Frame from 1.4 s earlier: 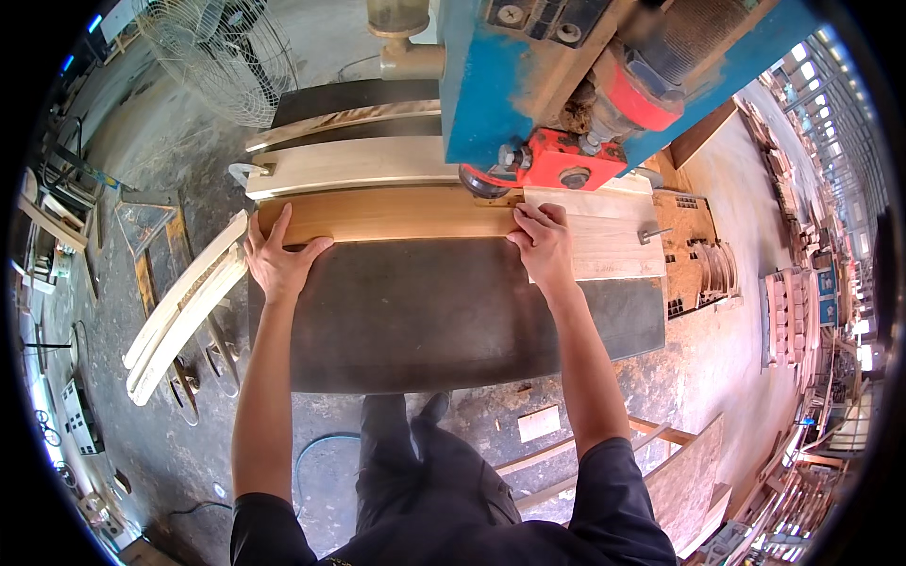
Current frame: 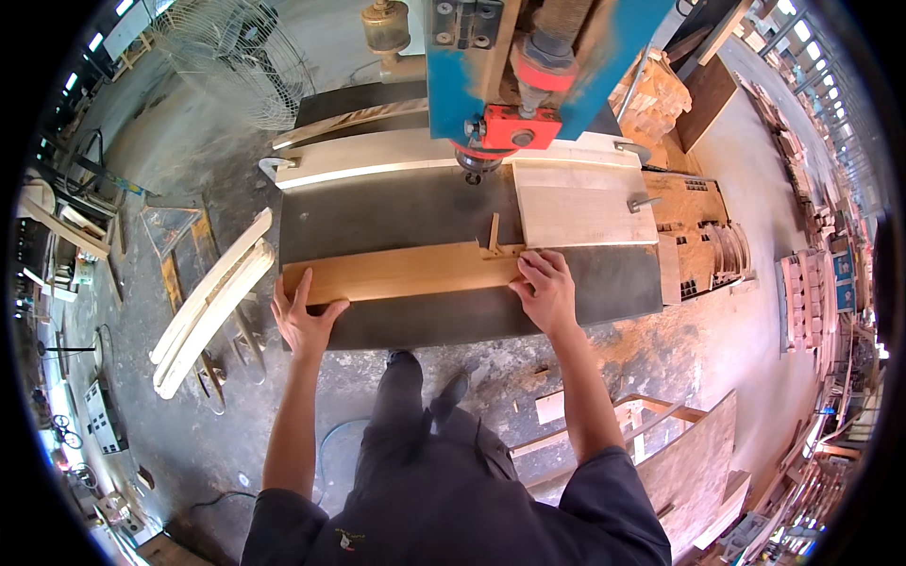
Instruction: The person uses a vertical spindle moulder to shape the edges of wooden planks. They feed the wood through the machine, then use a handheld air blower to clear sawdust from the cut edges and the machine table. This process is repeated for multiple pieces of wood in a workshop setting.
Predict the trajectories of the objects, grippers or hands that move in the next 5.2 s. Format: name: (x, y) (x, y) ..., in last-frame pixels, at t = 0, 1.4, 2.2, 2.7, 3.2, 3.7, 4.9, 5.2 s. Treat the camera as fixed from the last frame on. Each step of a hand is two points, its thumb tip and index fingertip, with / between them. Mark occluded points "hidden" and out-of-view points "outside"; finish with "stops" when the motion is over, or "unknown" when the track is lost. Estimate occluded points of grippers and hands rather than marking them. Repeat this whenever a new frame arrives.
notched curved wooden plank: (403, 272) (460, 440) (450, 540) (435, 565) (423, 533) outside outside outside
left hand: (345, 303)/(308, 270) (365, 383)/(382, 361) (372, 441)/(389, 433) (384, 437)/(397, 442) (376, 426)/(395, 420) (451, 512)/(471, 511) (413, 448)/(424, 441) (403, 465)/(414, 456)
right hand: (518, 281)/(521, 261) (507, 444)/(530, 426) (469, 531)/(494, 520) (458, 550)/(479, 537) (444, 542)/(465, 530) (445, 512)/(474, 538) outside (552, 559)/(564, 558)

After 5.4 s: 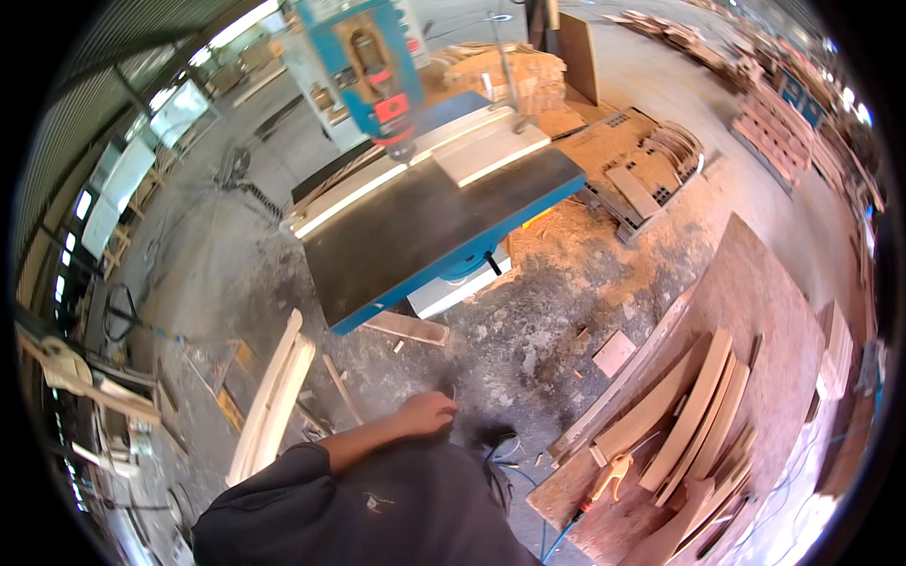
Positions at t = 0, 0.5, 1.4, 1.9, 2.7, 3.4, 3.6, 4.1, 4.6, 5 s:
plain curved wooden plank: (278, 406) (278, 406) (448, 318) (338, 260) (314, 223) (320, 216) (298, 203) (302, 212) (295, 203) (307, 203)
orange air blow gun with blue hose: (612, 475) (612, 475) (615, 466) (566, 458) (355, 285) (595, 503) (575, 493) (498, 449) stops
thin mottled wooden strip: (337, 178) (337, 178) (337, 178) (337, 178) (337, 178) (337, 178) (337, 178) (352, 168) (314, 179) (341, 196)
left hand: (449, 418)/(454, 409) (436, 411)/(440, 400) (397, 328)/(404, 314) (346, 290)/(341, 262) (351, 276)/(351, 250) (346, 269)/(347, 243) (346, 261)/(346, 236) (335, 202)/(329, 192) (295, 228)/(297, 209) (317, 239)/(323, 226)
right hand: (691, 480)/(702, 478) (708, 475)/(724, 466) (601, 475)/(628, 472) (563, 467)/(585, 452) (387, 325)/(401, 301) (619, 503)/(639, 502) (618, 473)/(639, 472) (359, 260)/(389, 244) (349, 250)/(379, 237) (346, 253)/(368, 236)

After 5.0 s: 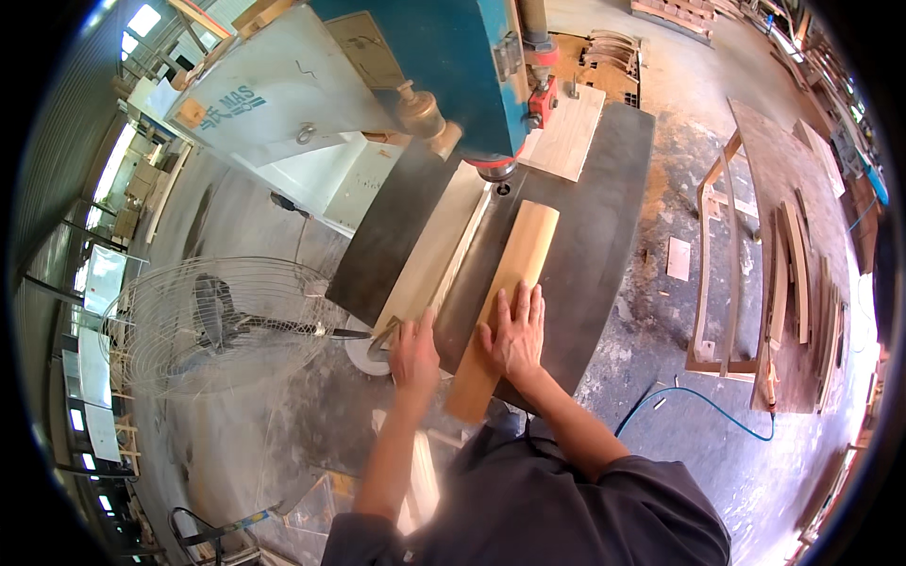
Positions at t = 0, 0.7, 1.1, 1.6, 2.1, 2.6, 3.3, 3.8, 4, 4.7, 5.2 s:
plain curved wooden plank: (507, 304) (470, 295) (483, 289) (450, 285) (453, 291) (470, 287) (474, 287) (477, 282) (478, 280) (479, 273) (482, 269)
orange air blow gun with blue hose: (770, 382) (770, 382) (770, 382) (770, 382) (771, 367) (641, 340) (467, 284) (477, 264) (477, 261) (479, 254) (480, 248)
left hand: (430, 331)/(429, 311) (435, 365)/(435, 332) (453, 393)/(460, 354) (430, 373)/(440, 336) (435, 375)/(443, 347) (470, 325)/(473, 294) (481, 314)/(478, 282) (485, 314)/(480, 277) (487, 311)/(482, 274) (489, 304)/(485, 267) (491, 300)/(487, 263)
right hand: (486, 325)/(505, 290) (455, 304)/(475, 276) (471, 298)/(489, 273) (633, 323)/(643, 297) (759, 386)/(773, 372) (655, 323)/(637, 321) (507, 281)/(506, 281) (510, 284)/(517, 267) (510, 285)/(518, 266) (512, 280)/(518, 262) (514, 277)/(519, 259)

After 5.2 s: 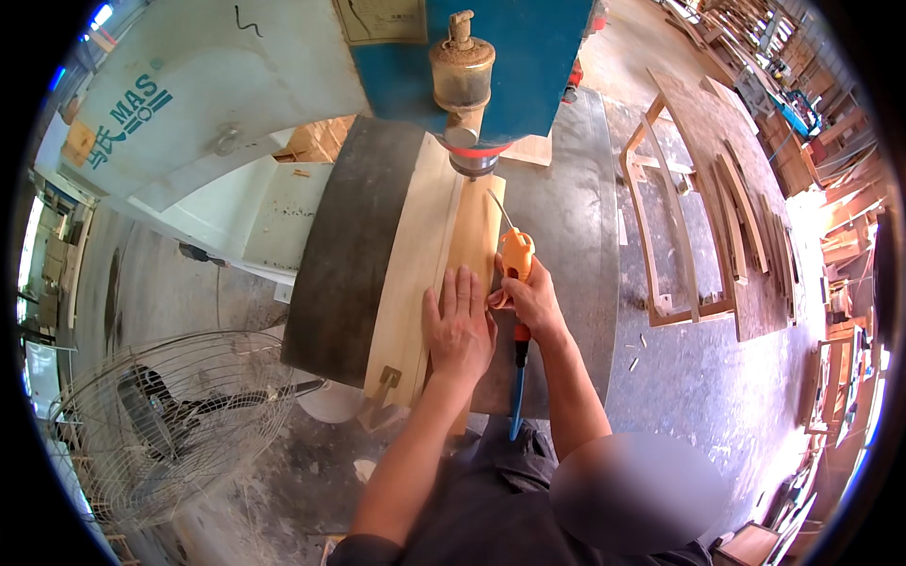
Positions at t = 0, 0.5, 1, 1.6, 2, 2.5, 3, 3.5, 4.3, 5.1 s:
plain curved wooden plank: (467, 283) (468, 281) (468, 275) (469, 277) (471, 270) (473, 261) (474, 259) (473, 261) (468, 292) (464, 312)
orange air blow gun with blue hose: (517, 258) (516, 250) (519, 240) (555, 239) (558, 232) (555, 224) (555, 220) (555, 217) (550, 265) (643, 404)
left hand: (485, 316)/(473, 275) (486, 309)/(474, 267) (487, 304)/(473, 263) (476, 294)/(466, 250) unknown
right hand: (507, 283)/(504, 262) (509, 276)/(505, 257) (509, 269)/(505, 251) (490, 252)/(499, 246) (495, 249)/(501, 240) (490, 245)/(498, 235) (490, 243)/(497, 234) (489, 236)/(499, 236) (488, 274)/(496, 268) (617, 371)/(621, 347)

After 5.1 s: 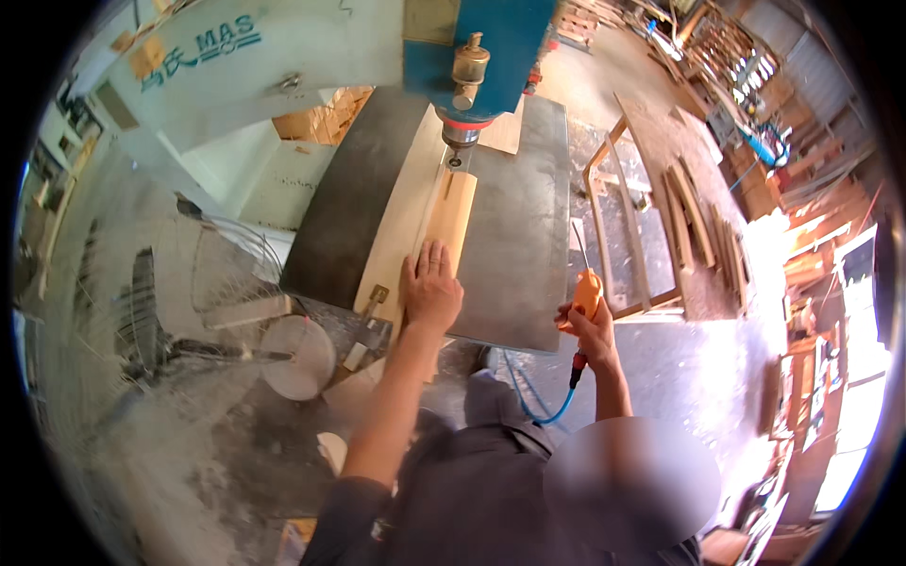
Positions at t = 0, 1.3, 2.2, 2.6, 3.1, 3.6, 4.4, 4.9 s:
orange air blow gun with blue hose: (586, 297) (491, 265) (482, 262) (471, 249) (457, 254) (469, 239) (468, 232) (468, 229)
thin mottled wooden strip: (425, 229) (415, 234) (341, 241) stops
left hand: (453, 280)/(442, 246) (404, 274)/(400, 264) (432, 335)/(431, 295) (418, 365)/(426, 322) (420, 356)/(431, 314) (437, 359)/(432, 315) (435, 348)/(433, 304) (435, 340)/(436, 301)
right hand: (567, 308)/(570, 292) (470, 285)/(469, 276) (463, 267)/(463, 265) (460, 248)/(457, 248) (451, 258)/(451, 259) (456, 244)/(459, 243) (462, 236)/(465, 236) (462, 233)/(466, 233)

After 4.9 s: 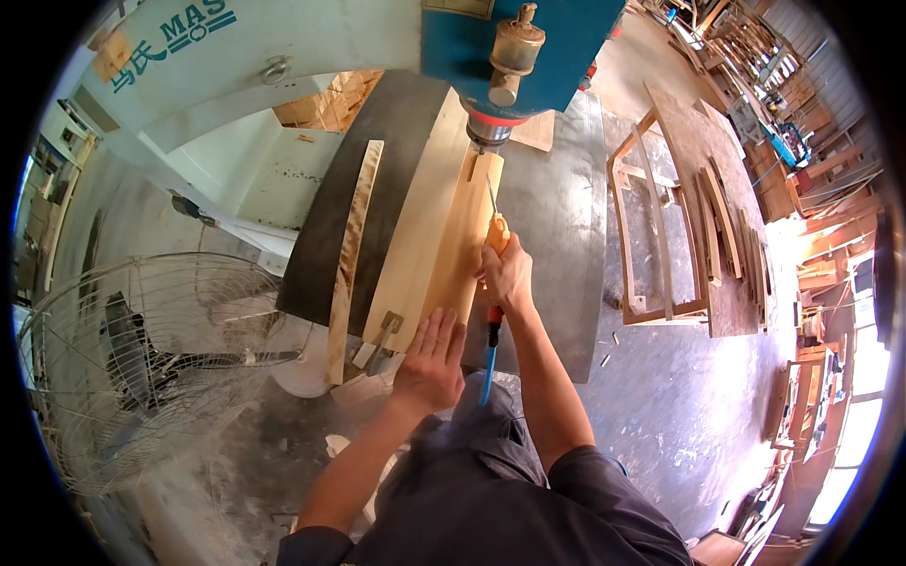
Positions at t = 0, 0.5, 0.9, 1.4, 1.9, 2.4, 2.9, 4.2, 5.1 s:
plain curved wooden plank: (457, 255) (458, 251) (462, 247) (462, 246) (463, 243) (463, 239) (466, 235) (458, 257) (483, 225)
orange air blow gun with blue hose: (497, 239) (499, 234) (502, 225) (504, 220) (506, 214) (508, 209) (510, 205) (494, 264) (564, 247)
left hand: (457, 367)/(460, 325) (459, 361)/(461, 320) (463, 350)/(463, 313) (465, 344)/(465, 306) (467, 337)/(467, 297) (469, 326)/(468, 292) (472, 325)/(470, 284) (456, 365)/(458, 319) (462, 311)/(465, 269)
right hand: (490, 245)/(494, 244) (491, 240)/(495, 237) (492, 235)/(497, 230) (496, 228)/(497, 228) (497, 223)/(500, 220) (499, 218)/(498, 218) (501, 214)/(498, 216) (484, 271)/(488, 268) (549, 250)/(547, 238)

